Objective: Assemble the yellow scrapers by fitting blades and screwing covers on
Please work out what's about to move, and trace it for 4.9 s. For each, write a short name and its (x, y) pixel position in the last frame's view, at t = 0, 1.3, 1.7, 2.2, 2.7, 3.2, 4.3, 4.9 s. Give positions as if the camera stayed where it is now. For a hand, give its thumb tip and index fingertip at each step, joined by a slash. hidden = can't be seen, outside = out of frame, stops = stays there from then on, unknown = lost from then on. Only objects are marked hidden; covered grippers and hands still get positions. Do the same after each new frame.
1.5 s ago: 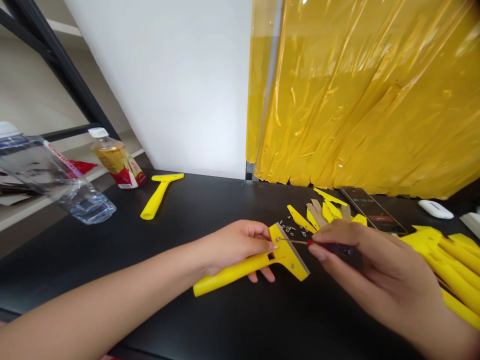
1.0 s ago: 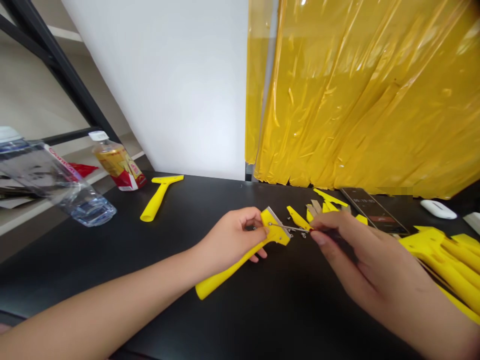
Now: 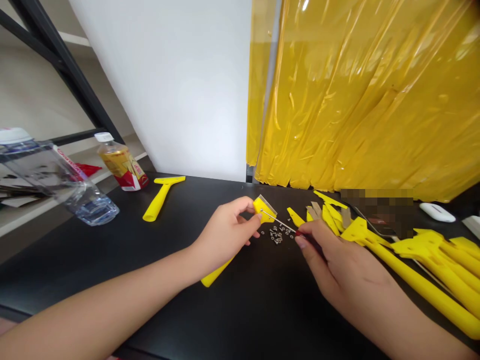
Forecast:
yellow scraper with blade: (239, 246) (238, 247) (239, 246) (239, 246) (239, 249) (241, 240) (183, 192) (184, 195)
small dark-handled screwdriver: (299, 233) (299, 227) (297, 229) (297, 229) (298, 232) (298, 233) (366, 308) (402, 229)
left hand: (264, 217)/(261, 221) (264, 216)/(262, 219) (263, 216)/(261, 219) (263, 216)/(261, 220) (263, 218)/(262, 221) (262, 219)/(264, 221) (209, 190)/(203, 180) (239, 200)/(247, 192)
right hand: (301, 244)/(300, 237) (302, 238)/(304, 231) (300, 240)/(301, 235) (300, 239)/(301, 236) (300, 240)/(301, 237) (298, 231)/(305, 258) (338, 299)/(338, 327) (401, 233)/(390, 228)

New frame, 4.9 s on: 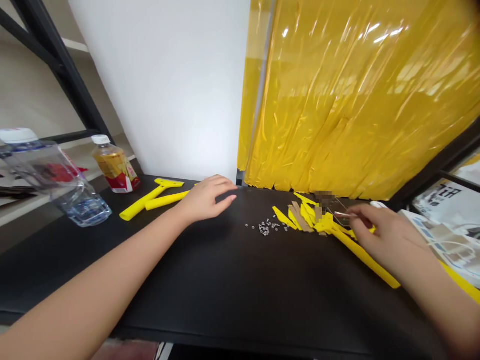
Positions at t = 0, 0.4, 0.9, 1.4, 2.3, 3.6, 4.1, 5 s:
small dark-handled screwdriver: (353, 217) (351, 231) (285, 215) (302, 212) (299, 211) (280, 220) (312, 198) (299, 214)
yellow scraper handle: (362, 255) (351, 239) (247, 225) (242, 245) (241, 251) (238, 252) (235, 245) (234, 246)
metal scraper blade: hidden hidden hidden hidden (283, 218) (272, 224) (265, 216) (265, 216)
left hand: (234, 198)/(239, 192) (248, 215)/(252, 215) (244, 187)/(252, 205) (265, 219)/(266, 221) (272, 223)/(269, 234) (273, 220)/(268, 236) (266, 211)/(258, 230) (265, 211)/(259, 232)
right hand: (351, 219)/(346, 217) (338, 235)/(341, 236) (267, 210)/(260, 222) (294, 215)/(299, 218) (279, 217)/(290, 225) (269, 225)/(286, 233) (293, 197)/(303, 211) (294, 223)/(298, 221)

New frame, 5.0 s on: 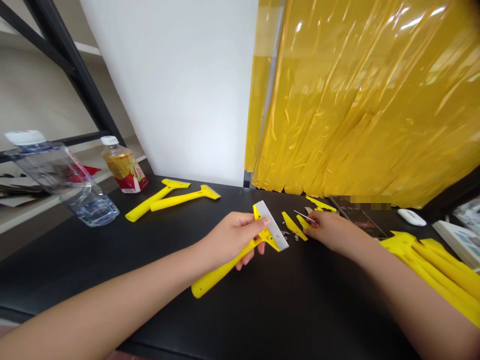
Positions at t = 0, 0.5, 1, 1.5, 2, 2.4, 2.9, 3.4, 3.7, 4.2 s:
small dark-handled screwdriver: (311, 221) (310, 208) (284, 220) (283, 224) (284, 221) (287, 218) (288, 218) (286, 225) (285, 226) (285, 220)
metal scraper blade: (272, 225) (273, 228) (279, 239) (282, 238) (283, 237) (275, 220) (275, 220) (272, 216) (272, 216) (275, 219)
yellow scraper cover plate: (304, 223) (297, 223) (276, 235) (278, 238) (276, 239) (270, 225) stops
left hand: (273, 219)/(265, 242) (273, 221)/(265, 245) (272, 225)/(273, 248) (281, 243)/(271, 254) (280, 239)/(272, 252) (273, 225)/(268, 242) (273, 225)/(267, 243) (272, 225)/(268, 241) (272, 225)/(268, 242) (272, 230)/(266, 246)
right hand: (305, 231)/(310, 228) (294, 212)/(299, 220) (275, 225)/(280, 233) (275, 228)/(282, 234) (278, 225)/(282, 236) (280, 226)/(284, 235) (280, 226)/(285, 236) (277, 230)/(286, 241) (278, 231)/(286, 242) (280, 228)/(282, 236)

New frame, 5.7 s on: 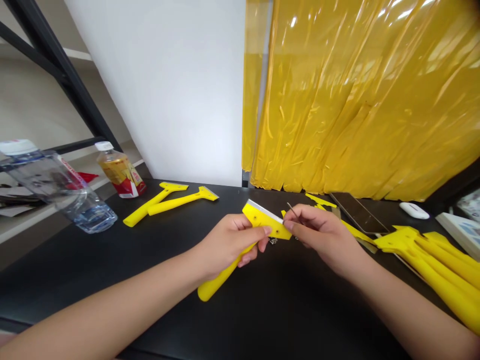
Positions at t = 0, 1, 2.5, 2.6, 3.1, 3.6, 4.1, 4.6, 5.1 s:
small dark-handled screwdriver: (297, 216) (290, 237) (310, 220) (310, 220) (314, 205) (312, 205) (314, 197) (299, 206) (296, 210)
yellow scraper handle: (236, 258) (230, 248) (237, 257) (237, 257) (233, 247) stops
metal scraper blade: (267, 212) (260, 203) (267, 209) (267, 209) (255, 198) (250, 194) stops
yellow scraper cover plate: (266, 222) (258, 210) (265, 217) (265, 217) (254, 206) (250, 202) stops
left hand: (273, 228)/(264, 249) (265, 214)/(257, 234) (270, 222)/(263, 242) (270, 221)/(263, 238) (259, 210)/(252, 228) (254, 205)/(248, 222) stops
right hand: (283, 222)/(289, 231) (289, 238)/(288, 239) (294, 214)/(286, 229) (293, 214)/(286, 229) (302, 203)/(290, 199) (311, 209)/(310, 202) (308, 207)/(307, 211) (294, 213)/(295, 206) (292, 216)/(291, 210)

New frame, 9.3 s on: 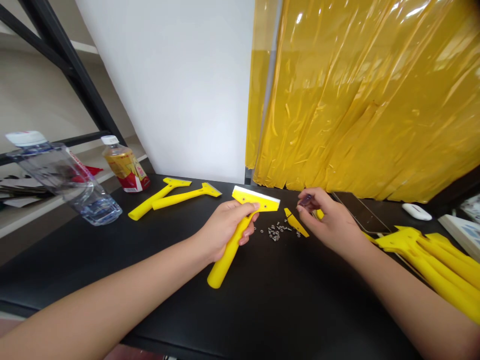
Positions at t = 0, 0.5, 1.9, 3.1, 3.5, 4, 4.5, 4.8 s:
small dark-handled screwdriver: (305, 203) (304, 203) (304, 201) (300, 217) (300, 219) (299, 218) (294, 220) (294, 218)
yellow scraper handle: (235, 240) (235, 240) (235, 243) (237, 250) (237, 251) (236, 252) (230, 247) (230, 247)
metal scraper blade: (257, 193) (258, 193) (259, 196) (263, 206) (264, 207) (264, 209) (255, 202) (255, 201)
yellow scraper cover plate: (256, 201) (257, 201) (257, 203) (261, 213) (262, 214) (262, 216) (253, 208) (252, 207)
tiny metal screw: hidden hidden hidden (270, 220) (270, 221) (270, 223) (260, 215) (259, 214)
left hand: (261, 205)/(254, 220) (261, 204)/(255, 220) (263, 207)/(254, 221) (268, 217)/(257, 229) (269, 218)/(258, 230) (267, 222)/(257, 232) (260, 215)/(247, 226) (259, 213)/(245, 225)
right hand: (300, 210)/(299, 201) (299, 211)/(298, 203) (300, 208)/(297, 194) (300, 226)/(300, 213) (300, 227)/(300, 215) (298, 221)/(303, 221) (292, 226)/(295, 221) (292, 226)/(296, 224)

